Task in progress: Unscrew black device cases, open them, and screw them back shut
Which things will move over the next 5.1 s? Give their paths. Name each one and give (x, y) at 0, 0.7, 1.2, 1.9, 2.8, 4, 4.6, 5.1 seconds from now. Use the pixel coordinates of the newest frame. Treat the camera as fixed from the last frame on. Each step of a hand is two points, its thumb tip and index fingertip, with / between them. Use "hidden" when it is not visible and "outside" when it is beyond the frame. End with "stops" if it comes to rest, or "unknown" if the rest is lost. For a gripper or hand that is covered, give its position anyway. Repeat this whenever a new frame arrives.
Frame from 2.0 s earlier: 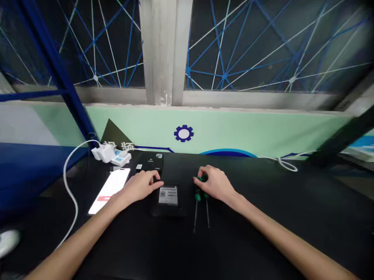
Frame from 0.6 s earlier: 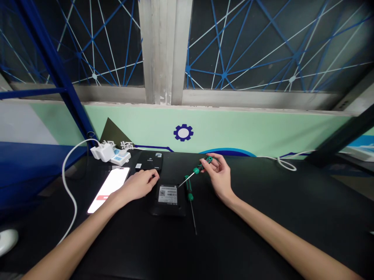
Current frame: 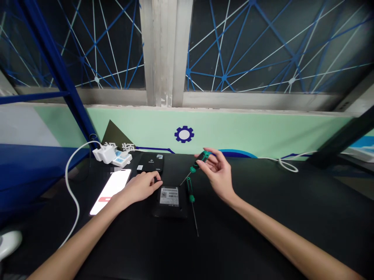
green and black screwdriver: (195, 167) (186, 171) stops
right hand: (199, 162)/(204, 153) (178, 179)/(185, 178) (180, 177)/(182, 182) (179, 180)/(186, 181) (179, 180)/(184, 181) (179, 177)/(181, 183) stops

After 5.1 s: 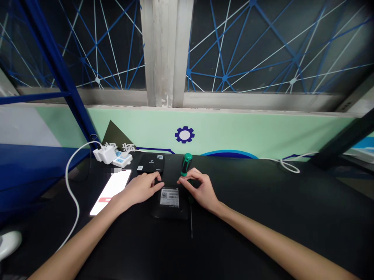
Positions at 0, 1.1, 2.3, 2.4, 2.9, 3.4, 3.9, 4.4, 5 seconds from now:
green and black screwdriver: (184, 170) (185, 171) (189, 168) (192, 166) (198, 177) (195, 181) (199, 180) (197, 176) (197, 177)
left hand: (163, 183)/(160, 184) (163, 183)/(160, 184) (163, 183)/(160, 184) (163, 184)/(160, 184) (164, 184)/(160, 182) (166, 182)/(167, 180) (163, 179)/(162, 182) (168, 186)/(154, 188) (160, 189)/(147, 202)
right hand: (180, 178)/(180, 184) (181, 178)/(181, 183) (185, 174)/(183, 180) (187, 174)/(184, 177) (185, 174)/(182, 177) (186, 175)/(182, 181) (190, 172)/(186, 181) (187, 171)/(185, 179) (186, 171)/(184, 179)

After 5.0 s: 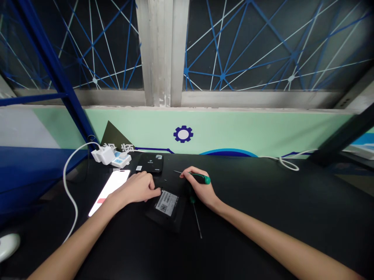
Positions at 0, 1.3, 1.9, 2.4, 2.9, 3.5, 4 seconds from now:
green and black screwdriver: (195, 176) (199, 176) (187, 169) (184, 172) stops
left hand: (158, 189)/(145, 202) (159, 180)/(149, 194) (158, 179)/(154, 190) stops
right hand: (184, 171)/(183, 178) (190, 164)/(199, 177) (178, 173)/(182, 171) (175, 182)/(186, 181) (177, 178)/(180, 183) (179, 177)/(175, 182) (175, 183)/(184, 185)

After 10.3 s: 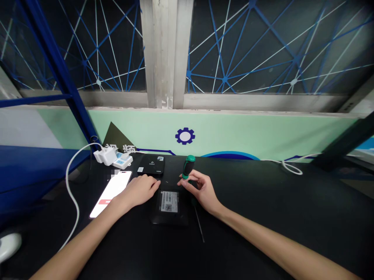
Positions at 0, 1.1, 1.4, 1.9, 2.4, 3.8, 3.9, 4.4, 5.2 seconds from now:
green and black screwdriver: (186, 173) (186, 172) (185, 172) (185, 172) (189, 171) (193, 179) stops
left hand: (160, 181)/(155, 192) (160, 181)/(155, 192) (160, 181)/(155, 192) (160, 181)/(156, 192) (160, 181)/(155, 193) (163, 182)/(162, 179) (163, 182)/(163, 179) (162, 182)/(162, 183) (164, 190)/(150, 194)
right hand: (181, 181)/(184, 185) (181, 181)/(179, 182) (181, 181)/(182, 186) (181, 180)/(185, 185) (184, 179)/(184, 182) (188, 174)/(181, 179) stops

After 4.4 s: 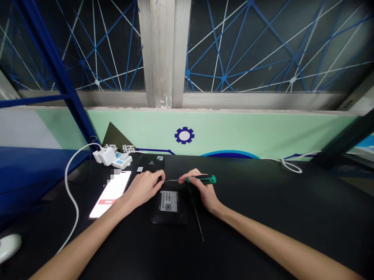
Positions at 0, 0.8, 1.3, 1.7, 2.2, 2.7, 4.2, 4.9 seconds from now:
green and black screwdriver: (195, 180) (195, 177) (195, 177) (198, 178) (201, 177) (202, 178) (185, 180) (186, 180)
left hand: (161, 181)/(161, 183) (163, 190)/(150, 194) (157, 193)/(149, 205) (162, 186)/(165, 184) (158, 187)/(161, 184) (165, 187)/(159, 186) stops
right hand: (188, 175)/(181, 181) (189, 173)/(184, 179) (189, 172)/(186, 177) (191, 172)/(193, 176) (196, 168)/(197, 176) (196, 166)/(200, 179) (177, 188)/(186, 192) (178, 188)/(181, 194)

